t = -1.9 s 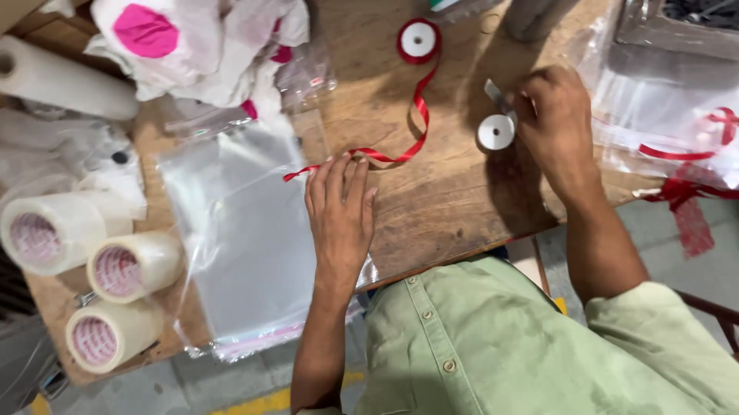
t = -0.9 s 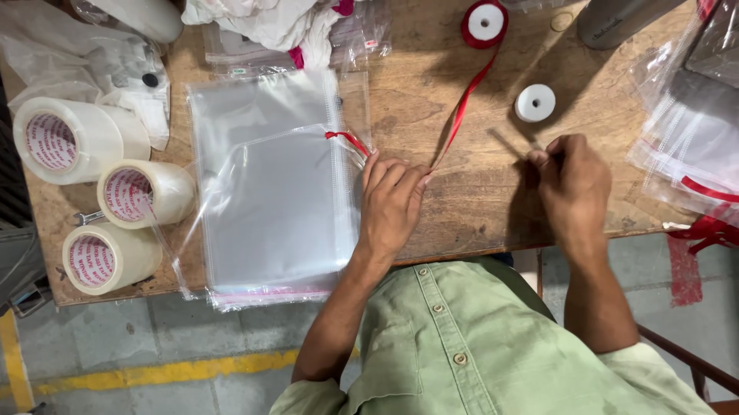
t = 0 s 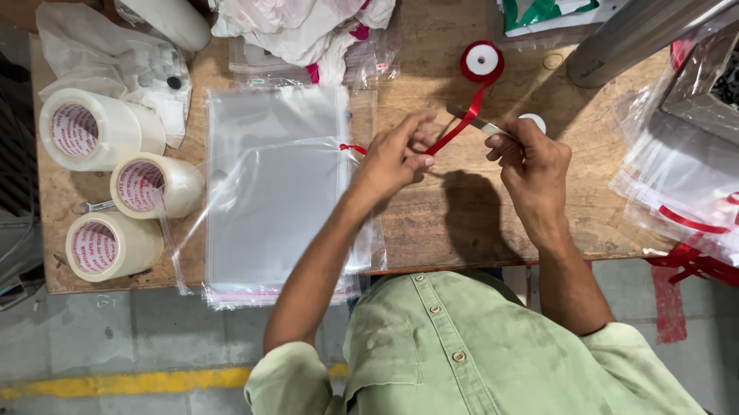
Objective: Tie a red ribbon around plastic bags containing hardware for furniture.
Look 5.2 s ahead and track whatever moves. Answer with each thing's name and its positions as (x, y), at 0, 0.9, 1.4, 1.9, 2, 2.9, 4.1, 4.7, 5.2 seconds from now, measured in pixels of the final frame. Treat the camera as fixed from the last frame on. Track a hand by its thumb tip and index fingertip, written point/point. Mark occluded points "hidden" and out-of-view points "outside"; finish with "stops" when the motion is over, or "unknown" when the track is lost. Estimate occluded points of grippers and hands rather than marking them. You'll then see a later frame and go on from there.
small flat knife blade: (483, 126) (491, 117) (474, 128) (486, 121) (489, 115) (517, 100) (502, 130) stops
clear plastic bag: (277, 210) (277, 210) (277, 210) (277, 210) (277, 210) (277, 210) (389, 182) outside outside
cardboard box of black hardware: (708, 86) (708, 86) (708, 86) (708, 86) (708, 86) (708, 86) (708, 86) (708, 86) outside
left hand: (430, 157)/(436, 114) (452, 133)/(453, 135) (444, 106)/(458, 114) (431, 116)/(435, 129) (435, 128)/(435, 134) (433, 122)/(429, 128) (439, 171)/(420, 73) outside outside
right hand: (502, 139)/(497, 132) (506, 128)/(503, 130) (490, 138)/(487, 136) (494, 135)/(491, 135) (499, 131)/(495, 131) (543, 108)/(537, 108) (479, 173)/(462, 148) outside outside

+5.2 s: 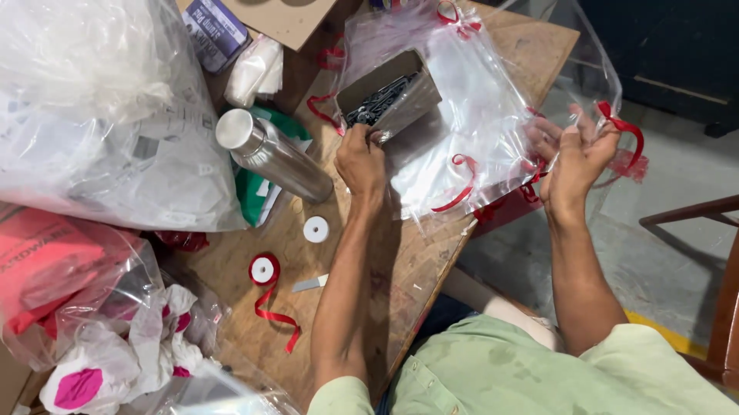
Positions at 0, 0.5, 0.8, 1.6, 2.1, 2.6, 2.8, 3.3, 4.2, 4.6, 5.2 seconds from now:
clear plastic bag: (560, 86) (461, 123) (452, 119) (427, 217) stops
cardboard box of black hardware: (387, 98) (374, 93) (379, 98) (307, 267) hidden hidden hidden hidden hidden hidden hidden
left hand: (372, 134)/(372, 134) (366, 131)/(366, 131) (369, 145)/(370, 136) outside outside outside outside outside outside outside outside
right hand: (571, 129)/(599, 111) (489, 158)/(512, 122) (483, 143)/(509, 120) (299, 330)/(282, 328) (316, 375)/(307, 373) outside outside outside/(205, 410) outside (286, 386)/outside (317, 381)/(297, 369)

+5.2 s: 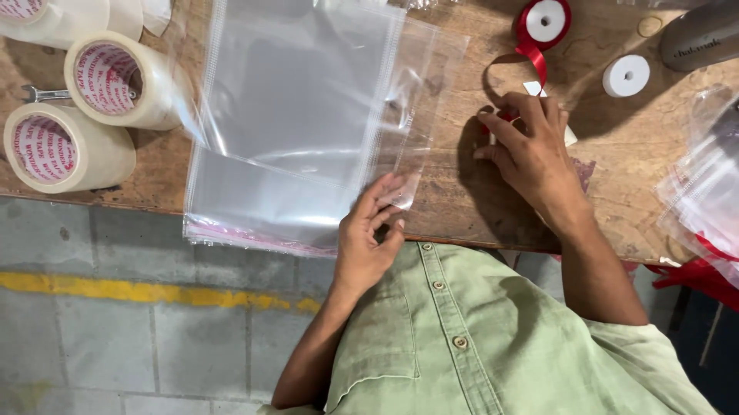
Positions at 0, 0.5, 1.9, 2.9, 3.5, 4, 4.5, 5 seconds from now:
clear plastic bag: (323, 104) (334, 97) (358, 109) (357, 110) (359, 104) (360, 106) (378, 104) (366, 102)
left hand: (403, 216)/(387, 173) (409, 195)/(402, 178) (439, 170)/(440, 160) (439, 178)/(443, 161) (433, 170)/(429, 162) (432, 170)/(429, 168) (466, 175)/(458, 149) (433, 184)/(437, 166)
right hand: (479, 155)/(483, 121) (500, 132)/(505, 129) (458, 172)/(461, 162) (451, 174)/(459, 166) (441, 189)/(454, 144) (442, 187)/(440, 158) (448, 174)/(448, 156) (452, 178)/(449, 156)

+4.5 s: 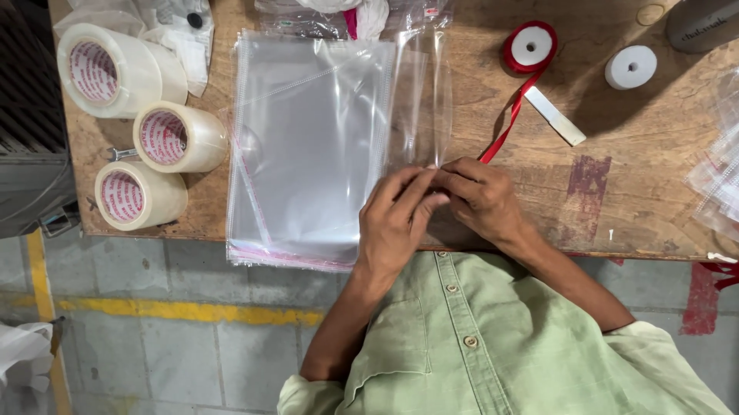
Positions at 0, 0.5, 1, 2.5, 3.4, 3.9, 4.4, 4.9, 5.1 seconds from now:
red ribbon spool: (530, 47) (530, 47) (530, 47) (514, 67) (517, 78) (519, 89) stops
clear plastic bag: (344, 138) (341, 137) (335, 139) (334, 127) (330, 113) (332, 116) (330, 121) (318, 115) (366, 77)
left hand: (437, 190)/(426, 167) (421, 200)/(423, 183) (431, 201)/(432, 195) (440, 178)/(441, 159) (430, 160)/(441, 141) (435, 164)/(441, 151) (435, 164)/(437, 150) (440, 175)/(443, 148) (463, 156)/(470, 130)
right hand: (438, 189)/(432, 172) (441, 192)/(432, 172) (442, 188)/(440, 178) (453, 186)/(452, 172) (455, 169)/(455, 149) (452, 163)/(458, 150) (454, 176)/(455, 158) (471, 160)/(462, 147) (507, 105)/(501, 110)

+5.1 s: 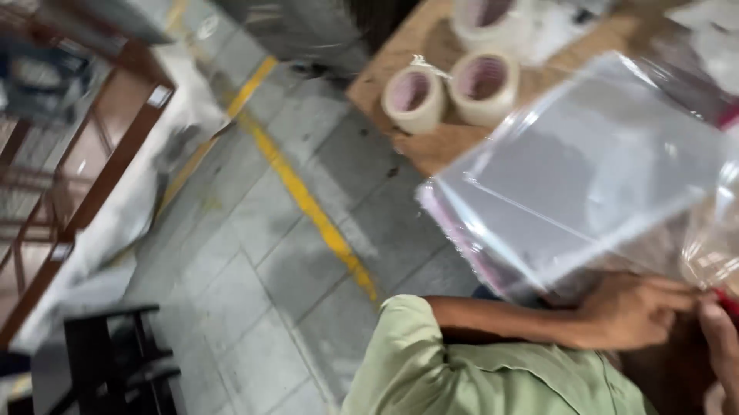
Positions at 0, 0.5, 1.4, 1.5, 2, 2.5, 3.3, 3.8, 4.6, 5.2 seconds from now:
clear plastic bag: (612, 190) (620, 195) (595, 209) (595, 208) (595, 210) (593, 211) (610, 210) (639, 188) (640, 198) (646, 194)
left hand: (661, 318)/(694, 305) (664, 319)/(706, 314) (658, 333)/(664, 327) (653, 330)/(658, 326) (637, 328)/(635, 324) (645, 327)/(654, 319) (660, 331)/(668, 334) (672, 329)/(685, 316) (669, 310)/(686, 309) (676, 325)/(679, 317)
right hand: (715, 320)/(700, 317) (728, 330)/(721, 330) (677, 340)/(667, 329) (681, 339)/(668, 328) (707, 339)/(693, 337) (665, 345)/(687, 326) (694, 332)/(696, 344) (683, 335)/(689, 338) (703, 343)/(716, 328) (691, 334)/(708, 325)

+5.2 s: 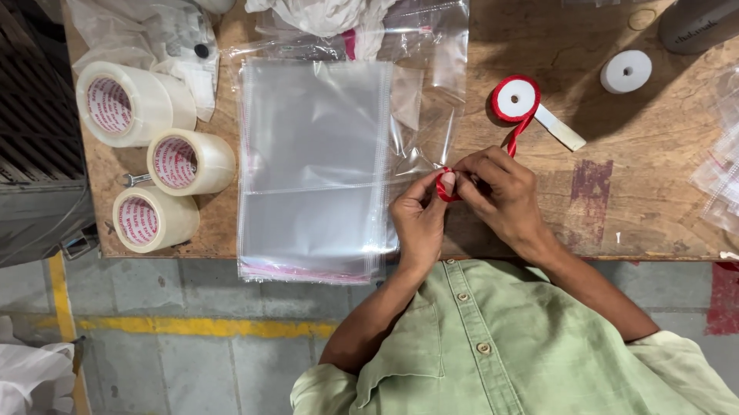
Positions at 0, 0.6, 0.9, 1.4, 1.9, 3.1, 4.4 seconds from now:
clear plastic bag: (346, 110) (343, 111) (342, 110) (342, 112) (346, 119) (338, 116) (327, 112)
left hand: (449, 181)/(449, 169) (445, 179)/(445, 167) (439, 195)/(445, 165) (439, 200)/(449, 174) (435, 191)/(440, 180) (397, 185)/(390, 178) (304, 136)/(282, 114)
right hand: (459, 179)/(460, 164) (463, 186)/(456, 169) (471, 174)/(457, 162) (454, 179)/(451, 165) (451, 184)/(445, 183) (465, 171)/(461, 174) (474, 171)/(466, 155)

